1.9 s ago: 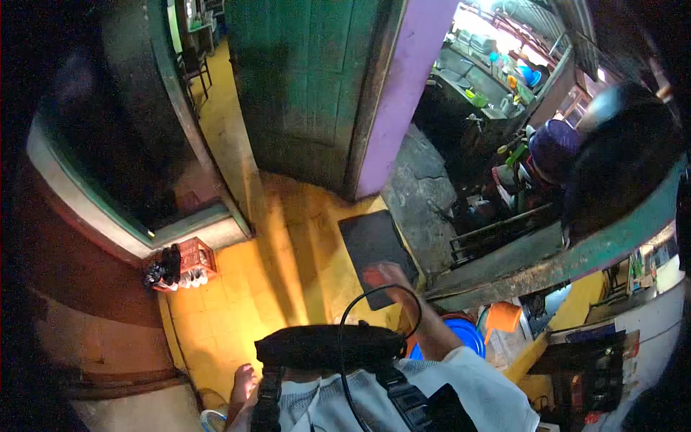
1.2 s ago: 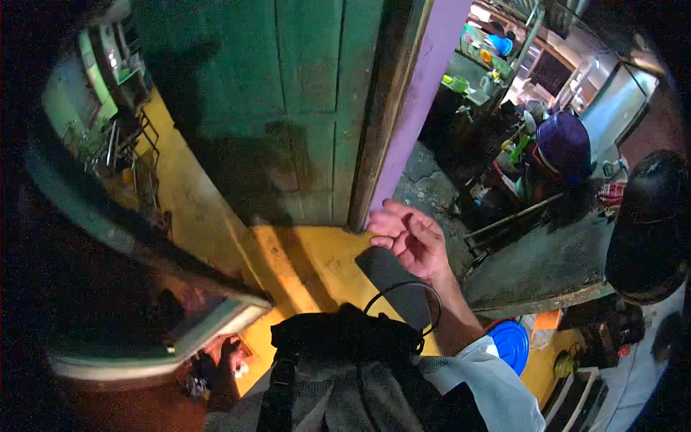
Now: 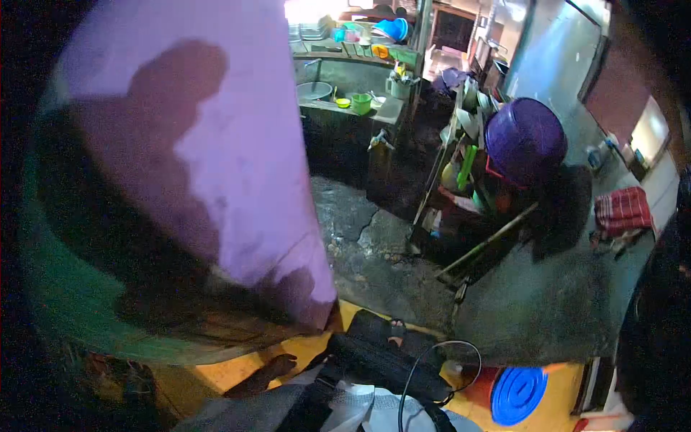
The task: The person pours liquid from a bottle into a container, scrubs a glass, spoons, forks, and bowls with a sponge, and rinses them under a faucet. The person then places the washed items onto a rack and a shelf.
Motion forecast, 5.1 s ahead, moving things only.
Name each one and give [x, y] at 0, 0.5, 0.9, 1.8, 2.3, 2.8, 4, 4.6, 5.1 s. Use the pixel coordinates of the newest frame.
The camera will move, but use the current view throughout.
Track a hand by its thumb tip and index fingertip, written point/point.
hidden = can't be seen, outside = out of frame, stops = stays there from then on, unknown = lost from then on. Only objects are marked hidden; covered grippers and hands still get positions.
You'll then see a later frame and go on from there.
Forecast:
green dish soap bottle: hidden [278, 99] [278, 99] [278, 99] [278, 99] [278, 99] [278, 98] [312, 56] [386, 66]
left hand: [291, 355]/[296, 356] [346, 296]/[345, 295] [365, 234]/[366, 234] [290, 147]/[288, 148] [297, 66]/[297, 66] [305, 64]/[302, 63] [281, 102]/[278, 96] [310, 60]/[308, 54] [336, 84]/[339, 90]
right hand: [434, 377]/[432, 379] [473, 250]/[472, 252] [425, 220]/[424, 222] [343, 107]/[345, 110] [344, 111]/[346, 115] [360, 100]/[363, 102] [338, 96]/[340, 97] [334, 79]/[333, 83] [386, 67]/[390, 66]

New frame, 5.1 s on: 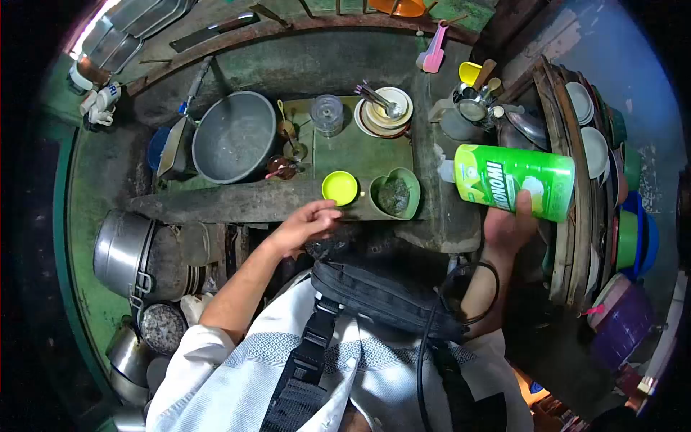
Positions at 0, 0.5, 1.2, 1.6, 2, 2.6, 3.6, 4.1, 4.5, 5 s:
green dish soap bottle: [512, 181] [426, 171] [438, 171] [456, 172] [259, 182] [176, 238] [188, 243] stops
green heart-shaped plastic dipper: [395, 194] [395, 194] [395, 194] [395, 194] [395, 194] [392, 195] [196, 129] [212, 127] [211, 128] [204, 129]
left hand: [328, 218]/[331, 201] [263, 295]/[262, 294] [267, 289]/[263, 284] [261, 278]/[258, 272] [231, 217]/[215, 181] [170, 239]/[159, 230] [187, 140]/[187, 146] [195, 141]/[188, 131] stops
right hand: [512, 185]/[513, 161] [423, 168]/[437, 151] [435, 169]/[452, 152] [466, 164]/[466, 155] [273, 151]/[259, 162] [386, 216]/[398, 198] [199, 139]/[206, 133] [210, 139]/[212, 122] [208, 138]/[212, 129] [196, 135]/[208, 130]

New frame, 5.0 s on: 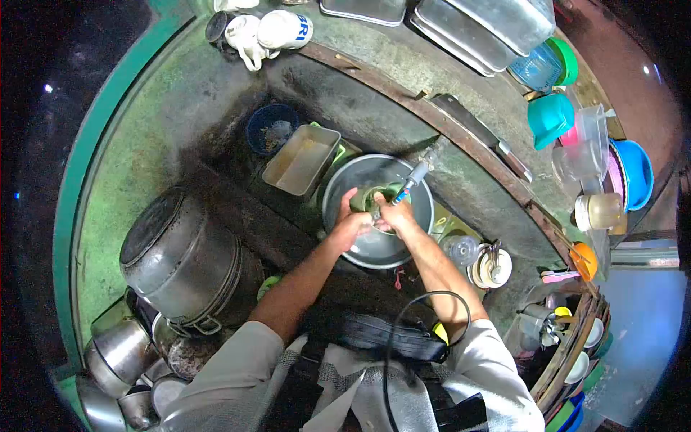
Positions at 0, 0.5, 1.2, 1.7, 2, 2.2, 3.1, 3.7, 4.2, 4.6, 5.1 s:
green dish soap bottle: [268, 287] [268, 287] [268, 287] [276, 287] [289, 304] [388, 356] [522, 373] [525, 371] [504, 356] [416, 356] [287, 319]
green heart-shaped plastic dipper: [378, 204] [393, 205] [432, 239] [491, 346] [471, 339] [471, 339] [471, 339] [471, 339] [471, 339] [468, 341] [489, 311]
left hand: [371, 216]/[357, 186] [376, 219]/[366, 187] [324, 245]/[316, 220] [271, 292]/[264, 277] [285, 310]/[282, 298] [384, 378]/[400, 372] [402, 350]/[396, 334] [359, 347]/[354, 337] [455, 380]/[479, 368] [407, 368]/[418, 357] [286, 325]/[263, 303]
right hand: [370, 208]/[377, 203] [378, 198]/[384, 196] [433, 273]/[432, 268] [482, 360]/[482, 359] [473, 369]/[480, 364] [478, 383]/[478, 377] [516, 380]/[527, 376] [525, 379]/[532, 376] [519, 366]/[516, 355] [477, 369]/[488, 355] [484, 343]/[487, 345]

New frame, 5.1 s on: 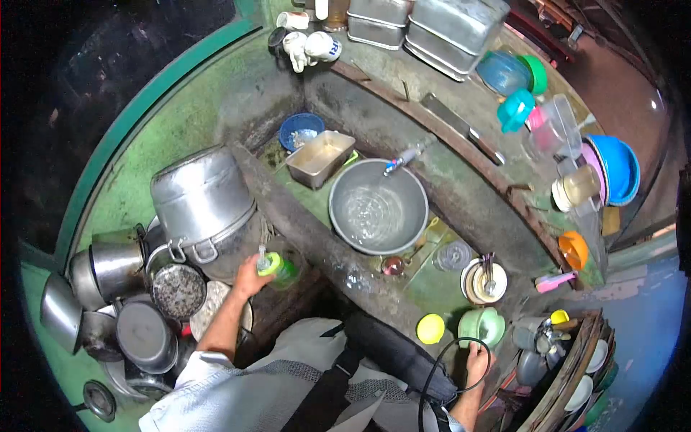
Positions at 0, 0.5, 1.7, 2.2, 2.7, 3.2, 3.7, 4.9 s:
green heart-shaped plastic dipper: [482, 327] [388, 200] [380, 199] [383, 201] [385, 193] [426, 219] [461, 362] [465, 361]
left hand: [273, 273]/[260, 249] [357, 200]/[350, 182] [371, 179]/[361, 176] [375, 181]/[365, 178] [372, 179]/[364, 175] [406, 200]/[404, 198] [392, 273]/[394, 270] [389, 258]/[388, 256]
right hand: [471, 341]/[475, 345] [387, 210]/[395, 214] [365, 186]/[374, 184] [372, 196]/[377, 193] [373, 194]/[373, 189] [426, 243]/[428, 246] [455, 371]/[455, 373] [469, 365]/[472, 362]

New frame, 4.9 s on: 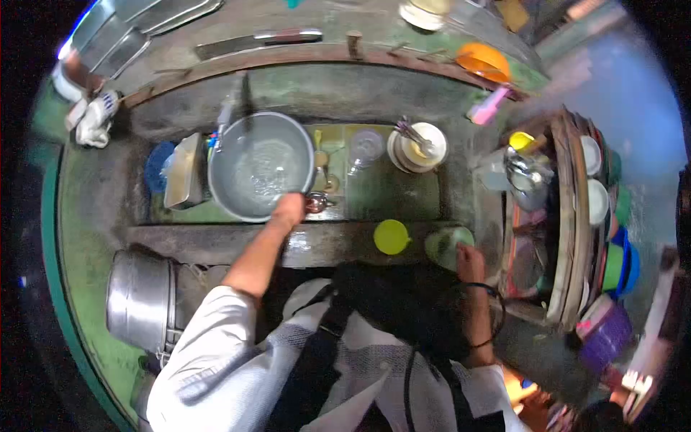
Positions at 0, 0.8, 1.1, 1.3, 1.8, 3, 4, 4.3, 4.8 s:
green heart-shaped plastic dipper: [448, 247] [448, 247] [448, 247] [444, 248] [443, 249] hidden hidden hidden [455, 228]
dark green scouring sponge: hidden hidden hidden hidden hidden [311, 171] [250, 144] [245, 149] [274, 190]
pair of pink plastic spoons: [315, 201] [309, 224] [304, 211] [290, 210] [276, 196] [296, 170] [247, 159] [246, 129] [269, 188]
left hand: [300, 206]/[298, 204] [306, 251]/[311, 244] [302, 243]/[309, 235] [287, 235]/[294, 239] [277, 236]/[280, 223] [293, 197]/[300, 194] [238, 180]/[240, 160] [237, 167]/[238, 153] [243, 150]/[252, 149]
right hand: [456, 247]/[458, 241] [436, 240]/[444, 225] [441, 235]/[441, 227] [458, 233]/[453, 228] [465, 232]/[465, 230] [295, 140]/[296, 138] [236, 116]/[236, 125] [231, 122]/[229, 126] [260, 185]/[255, 179]

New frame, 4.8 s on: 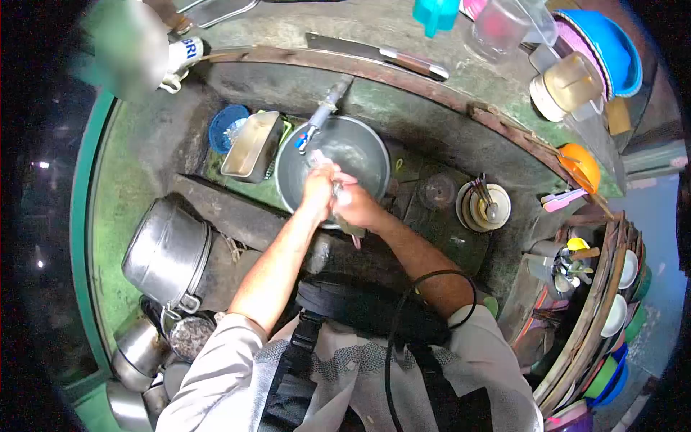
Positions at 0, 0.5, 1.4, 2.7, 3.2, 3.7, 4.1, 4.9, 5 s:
dark green scouring sponge: [345, 214] [396, 153] [391, 176] [391, 175] [394, 199] [438, 199] [421, 189] [377, 165] [389, 161]
pair of pink plastic spoons: [339, 205] [322, 175] stops
yellow plastic spoon: [397, 168] [392, 171] [378, 178] [372, 188] [326, 189] [324, 169] hidden hidden hidden
small metal spoon: hidden hidden hidden hidden hidden [373, 223] [366, 169] [365, 187] [368, 183]
left hand: [327, 161]/[336, 163] [293, 156]/[302, 156] [366, 185]/[370, 182] [359, 178]/[357, 185] [304, 161]/[309, 161] [363, 213]/[367, 209] [369, 178]/[377, 175] [363, 193]/[376, 178] [367, 192]/[378, 176]
right hand: [334, 204]/[330, 195] [389, 160]/[397, 153] [379, 167]/[389, 155] [374, 166]/[373, 168] [387, 206]/[386, 193] [428, 194]/[428, 192] [394, 185]/[402, 175] [360, 156]/[369, 145] [368, 151]/[377, 145]

